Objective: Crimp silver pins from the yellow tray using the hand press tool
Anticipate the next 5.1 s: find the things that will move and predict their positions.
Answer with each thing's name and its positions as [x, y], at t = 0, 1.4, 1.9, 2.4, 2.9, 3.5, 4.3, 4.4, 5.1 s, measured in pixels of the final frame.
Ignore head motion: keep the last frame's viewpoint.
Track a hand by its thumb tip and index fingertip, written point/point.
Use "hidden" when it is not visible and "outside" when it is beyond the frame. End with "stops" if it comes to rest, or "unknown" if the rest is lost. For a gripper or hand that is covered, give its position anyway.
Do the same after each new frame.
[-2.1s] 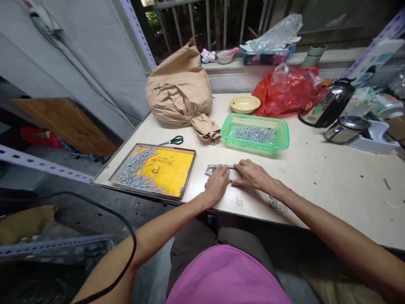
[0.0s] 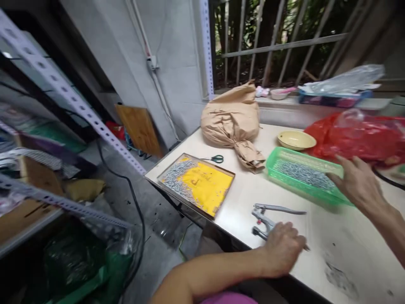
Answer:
silver hand press pliers: [271, 220] [274, 217] [275, 214] [280, 213] [281, 213] [280, 213] [275, 213] stops
left hand: [299, 250]/[301, 249] [190, 184]/[190, 187] [236, 208]/[242, 207] [251, 212]/[250, 214] [271, 218]/[261, 219] [274, 218]/[262, 220] [274, 222]/[262, 221] [274, 224]/[261, 222] [269, 223]/[262, 223]
right hand: [328, 165]/[329, 151] [292, 240]/[286, 230] [286, 232]/[279, 223] [294, 236]/[285, 228] [296, 236]/[287, 227] [296, 233]/[287, 224] [290, 224]/[286, 225] stops

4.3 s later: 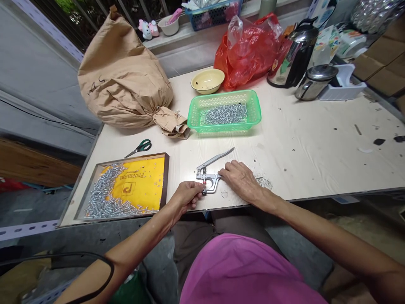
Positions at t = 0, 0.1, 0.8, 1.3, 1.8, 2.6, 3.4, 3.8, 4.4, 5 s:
silver hand press pliers: [212, 173] [212, 173] [212, 174] [213, 175] [214, 179] [214, 185] [207, 179] stops
small silver pin: [204, 187] [204, 188] [205, 188] [206, 192] [205, 197] [204, 201] hidden hidden hidden hidden
left hand: [210, 185]/[203, 189] [210, 186]/[203, 190] [209, 187]/[204, 191] [209, 191]/[205, 195] [210, 193]/[205, 199] [211, 199]/[204, 203] [208, 186]/[206, 170] [207, 182]/[206, 180] [218, 193]/[218, 179] [233, 206]/[235, 196]
right hand: [224, 175]/[223, 176] [223, 176]/[224, 178] [223, 176]/[224, 178] [219, 156]/[221, 157] [225, 161]/[227, 163] [226, 197]/[225, 174] [210, 185]/[207, 172] [209, 177]/[211, 176] [217, 170]/[216, 170] [197, 194]/[199, 199]

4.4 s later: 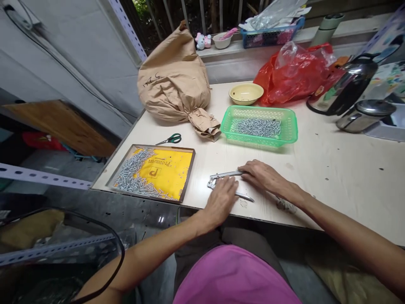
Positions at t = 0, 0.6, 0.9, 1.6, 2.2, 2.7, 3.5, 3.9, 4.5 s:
small silver pin: hidden hidden hidden hidden hidden [200, 182] [220, 188] [219, 190] [218, 196]
left hand: [238, 197]/[240, 184] [250, 215]/[253, 206] [251, 217]/[251, 210] [164, 192]/[163, 197] [162, 193]/[161, 198] [200, 186]/[199, 184] [226, 186]/[219, 191] [222, 190]/[218, 194] [223, 195]/[217, 200]
right hand: [241, 175]/[239, 175] [217, 192]/[217, 198] [209, 194]/[207, 201] [257, 141]/[258, 129] [239, 200]/[236, 192] [246, 187]/[239, 184] [247, 184]/[240, 182] [247, 183]/[241, 183] [243, 192]/[237, 164]

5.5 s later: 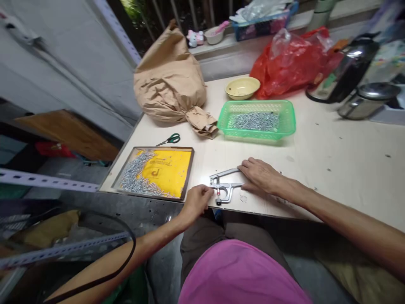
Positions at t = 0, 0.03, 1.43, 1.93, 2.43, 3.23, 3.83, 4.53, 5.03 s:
small silver pin: [218, 197] [218, 197] hidden hidden hidden hidden hidden [245, 105] hidden
left hand: [217, 189]/[216, 195] [216, 189]/[216, 192] [235, 185]/[230, 174] [152, 190]/[154, 194] [152, 189]/[155, 189] [219, 212]/[222, 209] [212, 211]/[219, 209] [207, 197]/[211, 199] [216, 183]/[212, 185]

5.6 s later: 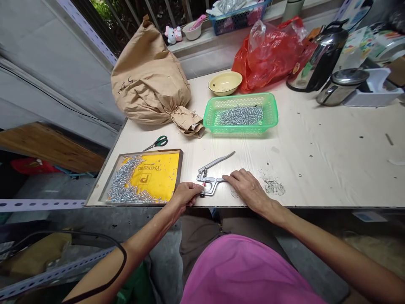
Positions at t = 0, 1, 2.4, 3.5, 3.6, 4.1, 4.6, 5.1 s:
silver hand press pliers: [213, 175] [214, 176] [224, 173] [222, 178] [219, 179] [220, 186] [220, 186] [219, 180]
left hand: [208, 186]/[201, 191] [210, 189]/[202, 195] [222, 177]/[222, 169] [251, 213]/[248, 197] [248, 222]/[244, 211] [137, 195]/[141, 196] [143, 198]/[144, 199] [193, 187]/[192, 190]
right hand: [233, 183]/[223, 178] [229, 185]/[228, 165] [227, 178]/[229, 171] [203, 192]/[206, 195] [196, 192]/[198, 195] unknown

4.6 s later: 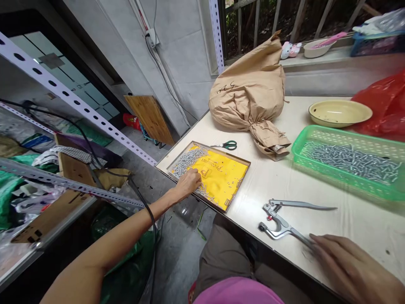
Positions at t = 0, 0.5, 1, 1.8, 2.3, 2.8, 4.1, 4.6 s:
silver hand press pliers: [286, 221] [286, 214] [288, 209] [286, 210] [285, 210] [295, 212] [288, 210] [292, 213]
small silver pin: hidden [259, 209] [275, 219] [274, 223] [276, 223] hidden [272, 223] hidden
left hand: [200, 183]/[200, 184] [264, 207]/[258, 208] [279, 218]/[272, 219] [279, 223]/[271, 226] [286, 227]/[272, 227] [295, 225]/[297, 208] [330, 263]/[335, 242] [333, 279]/[337, 256]
right hand: [321, 257]/[306, 241] [313, 236]/[305, 232] [320, 232]/[311, 229] [309, 236]/[309, 195] [309, 229]/[311, 205] [309, 225]/[316, 214] [322, 205]/[317, 204] [273, 224]/[274, 228]

